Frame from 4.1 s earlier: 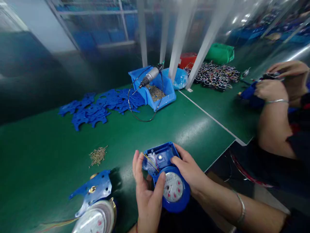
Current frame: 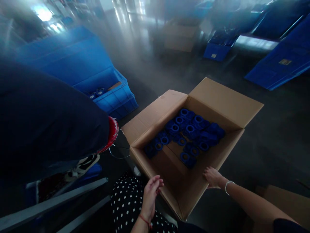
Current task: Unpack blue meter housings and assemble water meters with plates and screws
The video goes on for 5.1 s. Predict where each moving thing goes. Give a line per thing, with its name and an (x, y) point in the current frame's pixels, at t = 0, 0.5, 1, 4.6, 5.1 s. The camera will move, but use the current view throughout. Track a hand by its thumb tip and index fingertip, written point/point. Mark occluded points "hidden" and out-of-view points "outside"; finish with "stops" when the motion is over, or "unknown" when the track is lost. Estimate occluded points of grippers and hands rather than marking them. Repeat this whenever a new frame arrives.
large open cardboard box: (184, 149) (193, 142) stops
bunch of blue meter housings: hidden (157, 146) hidden (143, 145) outside
right hand: (202, 182)/(203, 178) (153, 156)/(155, 153) unknown

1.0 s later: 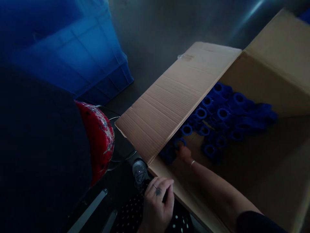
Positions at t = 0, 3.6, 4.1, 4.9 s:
left hand: (169, 186)/(176, 183) (197, 203)/(188, 180) unknown

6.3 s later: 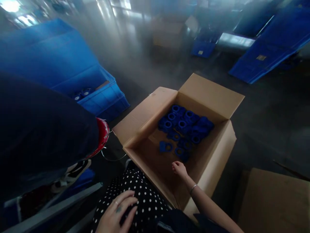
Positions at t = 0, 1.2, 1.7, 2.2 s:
bunch of blue meter housings: (166, 147) (161, 149) (146, 145) (146, 145)
right hand: (171, 162)/(172, 164) (161, 150)/(162, 152) (164, 151)/(164, 152) (171, 146)/(173, 146)

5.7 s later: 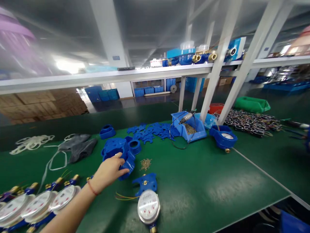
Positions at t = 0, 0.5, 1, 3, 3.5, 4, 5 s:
bunch of blue meter housings: (119, 157) (117, 150) (115, 149) hidden hidden hidden hidden
left hand: (127, 169)/(122, 168) (124, 152)/(128, 151) (110, 145)/(112, 143) unknown

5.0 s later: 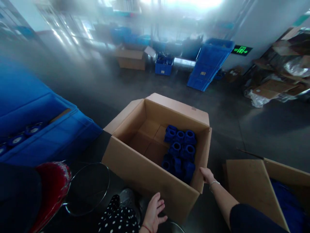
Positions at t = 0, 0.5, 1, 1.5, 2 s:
large open cardboard box: (160, 149) (166, 154) (178, 164) stops
bunch of blue meter housings: hidden hidden (166, 192) (164, 189) (161, 184)

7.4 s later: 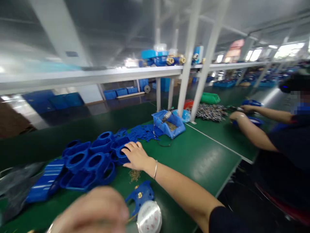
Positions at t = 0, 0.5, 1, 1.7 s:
right hand: (124, 166)/(123, 153) outside outside unknown

